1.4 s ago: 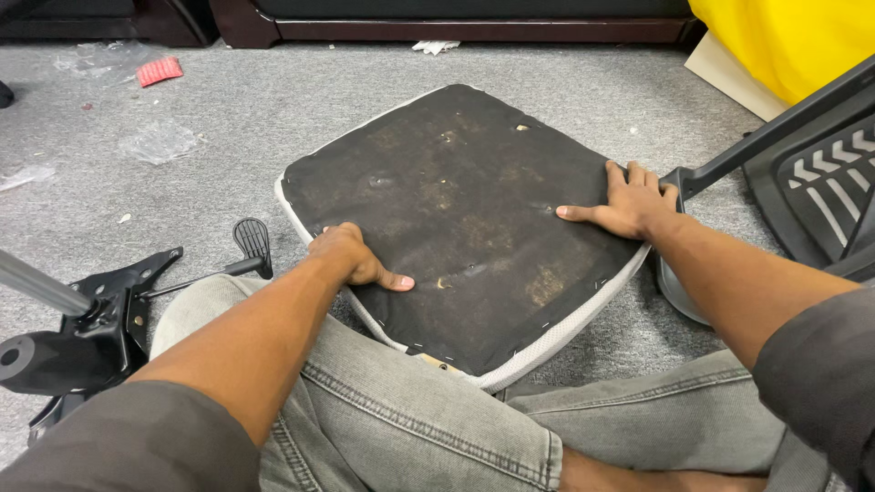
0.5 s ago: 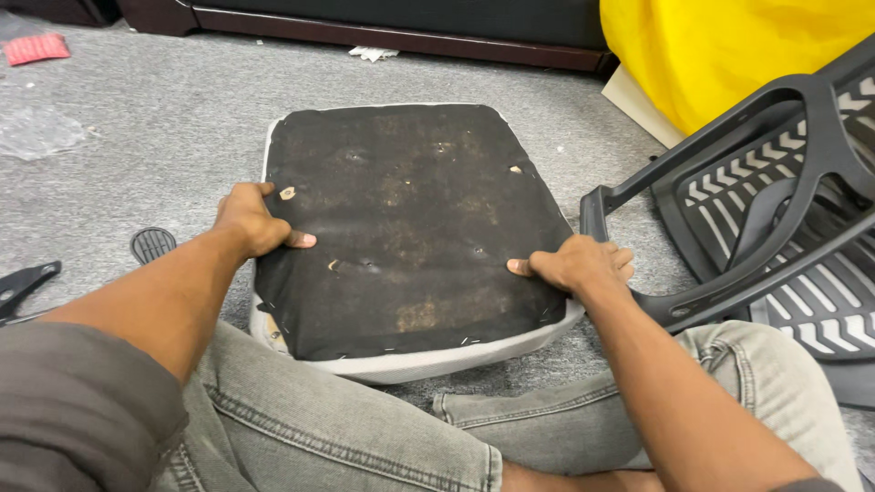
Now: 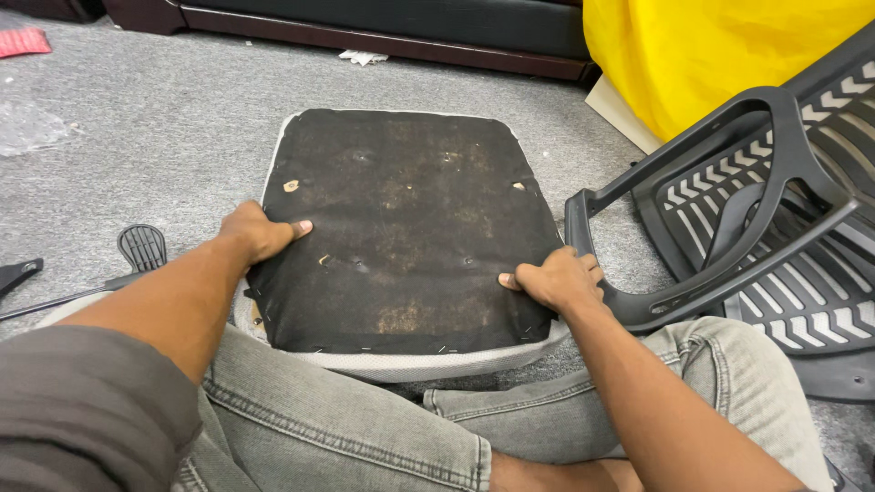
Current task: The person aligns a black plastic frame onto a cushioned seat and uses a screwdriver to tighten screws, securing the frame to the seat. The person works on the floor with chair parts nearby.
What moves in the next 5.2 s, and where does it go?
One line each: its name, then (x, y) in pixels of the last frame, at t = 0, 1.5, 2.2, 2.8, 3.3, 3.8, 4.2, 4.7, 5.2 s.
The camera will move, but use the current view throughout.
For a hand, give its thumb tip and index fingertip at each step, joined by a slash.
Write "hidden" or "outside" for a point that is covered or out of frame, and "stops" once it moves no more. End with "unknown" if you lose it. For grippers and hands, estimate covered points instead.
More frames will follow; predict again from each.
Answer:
grey seat cushion with black underside: (405, 238) (408, 233) (411, 234) (410, 233) (429, 226) (438, 226) (445, 225) stops
black plastic armrest frame: (718, 212) (718, 212) (718, 212) (716, 206) (723, 176) (682, 166) (503, 243) (500, 243) (553, 222)
left hand: (309, 228)/(263, 223) (306, 223)/(269, 243) (307, 224)/(272, 245) (307, 225)/(274, 246) (319, 237)/(298, 238) (333, 234)/(311, 227) (340, 221)/(312, 223) (352, 237)/(291, 210) (353, 241)/(311, 210)
right hand: (505, 280)/(568, 259) (542, 255)/(572, 242) (726, 219)/(822, 172) (725, 252)/(765, 255) (752, 218)/(785, 216) (780, 134)/(789, 129) (592, 222)/(581, 231) (578, 217)/(582, 229) (620, 211)/(647, 200)

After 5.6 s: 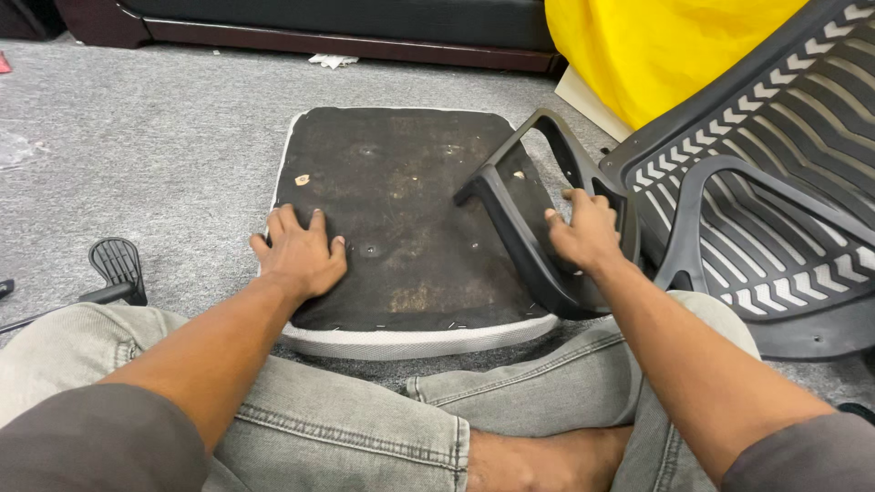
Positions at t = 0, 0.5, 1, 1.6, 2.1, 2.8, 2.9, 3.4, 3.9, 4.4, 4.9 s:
grey seat cushion with black underside: (417, 228) (408, 230) (401, 228) (371, 179) (367, 172) (352, 157) (353, 155) (347, 144) (332, 156) (347, 168) (362, 168)
black plastic armrest frame: (550, 212) (556, 210) (554, 216) (537, 211) (529, 208) (522, 198) (514, 202) (481, 221) (460, 228) (476, 228) (487, 230)
left hand: (338, 244)/(315, 218) (482, 328)/(450, 252) (460, 363)/(469, 266) (332, 279)/(327, 212) (372, 247)/(378, 274) (380, 205)/(402, 226) (376, 203)/(400, 224) (359, 170)/(390, 190) (361, 196)/(389, 213) (417, 234)/(434, 251) (425, 228)/(451, 255)
right hand: (550, 216)/(568, 195) (483, 219)/(507, 204) (487, 235)/(509, 218) (479, 241)/(498, 234) (475, 245)/(491, 238) (494, 219)/(510, 216) (485, 216)/(502, 212) (438, 239)/(444, 236) (387, 244)/(408, 229) (412, 254)/(430, 243) (424, 260)/(439, 246)

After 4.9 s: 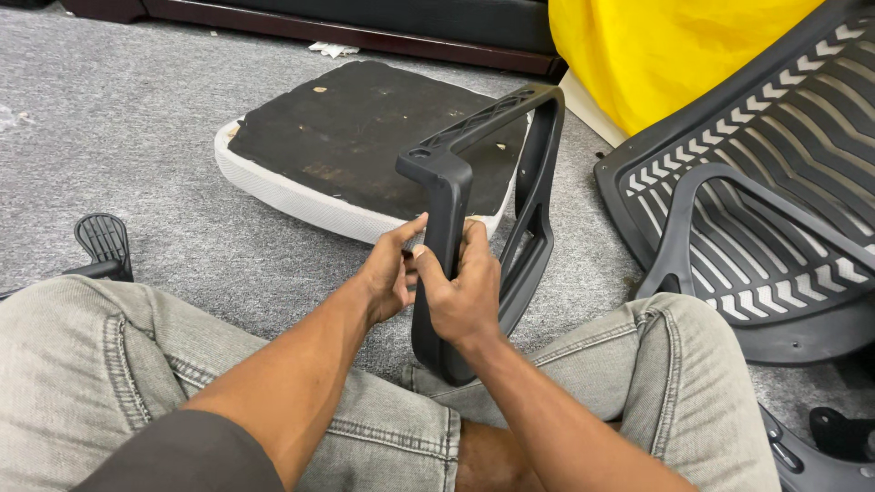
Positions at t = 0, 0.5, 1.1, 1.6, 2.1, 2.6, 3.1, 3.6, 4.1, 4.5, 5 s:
grey seat cushion with black underside: (369, 148) (387, 159) (387, 159) (387, 159) (387, 159) (387, 159) (387, 159) (390, 163) (409, 158) (463, 177) (473, 180)
black plastic armrest frame: (485, 221) (490, 224) (501, 253) (411, 227) (411, 230) (382, 229) (294, 231) (306, 230) (311, 204) (298, 199) (295, 196)
left hand: (423, 217)/(446, 245) (434, 252)/(432, 285) (425, 271)/(407, 229) (296, 222)/(304, 193) (296, 213)/(282, 168) (392, 244)/(365, 162) (500, 261)/(450, 226) (495, 276)/(453, 253) (440, 289)/(412, 258) (419, 288)/(396, 239) (392, 207)/(353, 194)
right hand: (423, 246)/(439, 234) (408, 239)/(435, 232) (464, 210)/(463, 213) (547, 222)/(613, 213) (533, 236)/(536, 239) (509, 240)/(514, 242) (474, 277)/(462, 277) (473, 273)/(466, 271) (482, 235)/(476, 237) (599, 246)/(576, 239) (552, 253)/(554, 264)

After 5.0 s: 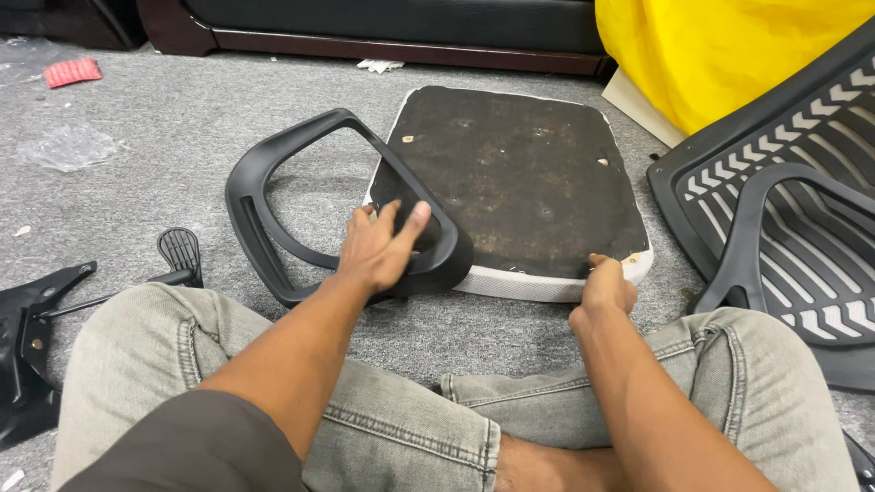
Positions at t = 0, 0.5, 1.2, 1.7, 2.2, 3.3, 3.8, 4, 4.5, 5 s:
grey seat cushion with black underside: (509, 184) (508, 185) (543, 184) (546, 184) (545, 182) (550, 168) (549, 176) (549, 181) (553, 178) (556, 174)
black plastic armrest frame: (342, 208) (341, 210) (345, 209) (343, 206) (375, 179) (412, 162) (412, 170) (415, 172) stops
left hand: (431, 215)/(394, 204) (412, 197)/(365, 218) (452, 191)/(426, 241) (457, 211)/(427, 201) (451, 196)/(434, 179) (461, 148)/(463, 172) (457, 173)/(456, 187) (464, 179)/(452, 194) (463, 163)/(418, 165) (459, 166)/(463, 109)
right hand: (595, 256)/(599, 267) (558, 262)/(538, 289) (585, 242)/(550, 250) (541, 244)/(526, 251) (564, 260)/(546, 257) (582, 247)/(553, 237) (572, 250)/(543, 240) (569, 254)/(542, 243) (571, 254)/(546, 246) (575, 250)/(551, 241)

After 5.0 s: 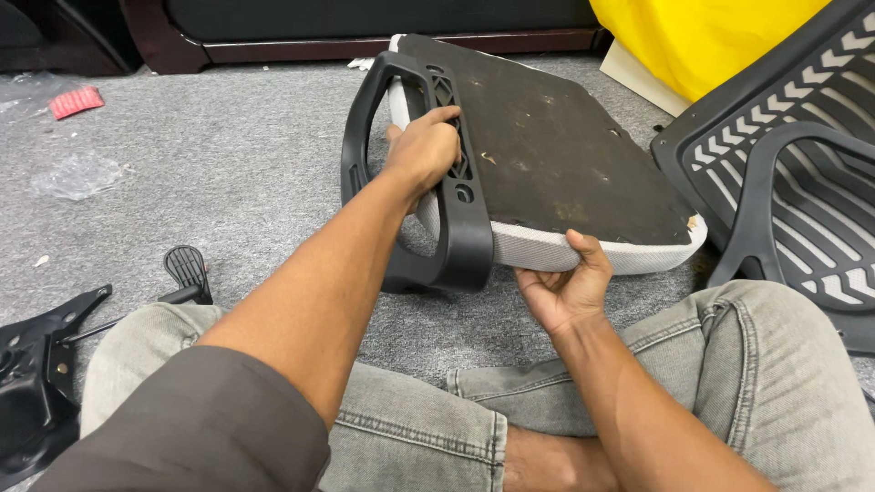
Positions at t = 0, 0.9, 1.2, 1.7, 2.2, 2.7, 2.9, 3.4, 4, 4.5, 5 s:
grey seat cushion with black underside: (547, 156) (546, 160) (539, 173) (532, 182) (510, 180) stops
black plastic armrest frame: (413, 171) (416, 164) (416, 172) (407, 209) (399, 204) (387, 211) stops
black-handled screwdriver: hidden hidden hidden hidden hidden hidden hidden hidden hidden (845, 265) (669, 199)
left hand: (450, 156)/(451, 100) (468, 129)/(452, 153) (468, 135)/(438, 171) (461, 187)/(423, 178) (493, 189)/(458, 158) (590, 195)/(568, 177) (620, 204)/(597, 195) (647, 233)/(633, 222) (640, 240)/(628, 228) (612, 217)/(598, 207) (535, 178)/(523, 170)
right hand: (573, 230)/(550, 224) (571, 232)/(549, 227) (549, 237)/(533, 238) (522, 256)/(512, 260) (555, 251)/(571, 259) (694, 209)/(701, 196) (767, 239)/(781, 219) (783, 352)/(800, 325) (792, 352)/(804, 334) (817, 296)/(837, 291) (675, 221)/(687, 227)

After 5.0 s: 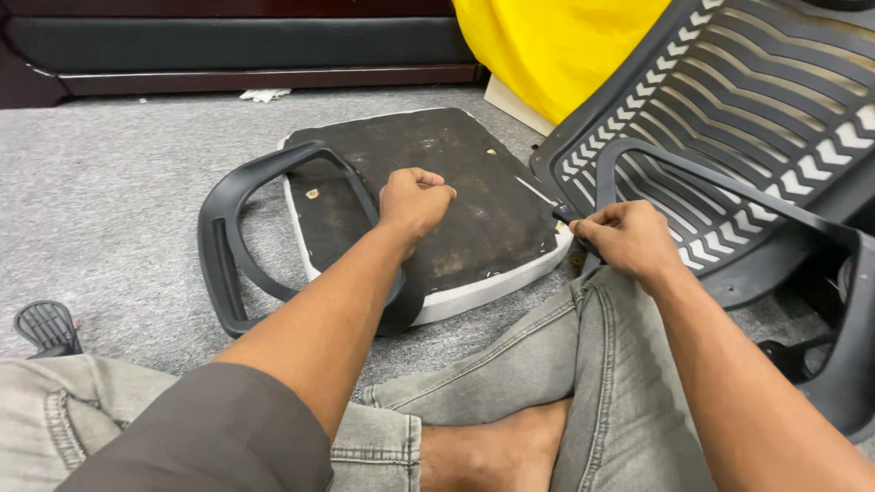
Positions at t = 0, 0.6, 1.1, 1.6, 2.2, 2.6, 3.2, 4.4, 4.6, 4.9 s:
black-handled screwdriver: (563, 215) (454, 205) (442, 197) (443, 203) (461, 216) stops
left hand: (450, 195)/(439, 188) (410, 198)/(404, 195) (401, 192)/(402, 193) (404, 193)/(405, 193) (444, 199)/(447, 198) (495, 206)/(497, 205) (578, 222)/(576, 221) (581, 243)/(577, 242) (577, 241)/(575, 241) (570, 234)/(568, 233)
right hand: (576, 227)/(586, 231) (467, 218)/(484, 226) (451, 215)/(467, 220) (450, 220)/(471, 221) (503, 211)/(515, 209) (563, 210)/(570, 210) (658, 249)/(661, 247) (691, 327)/(697, 320) (691, 324)/(700, 316) (693, 293)/(699, 288)

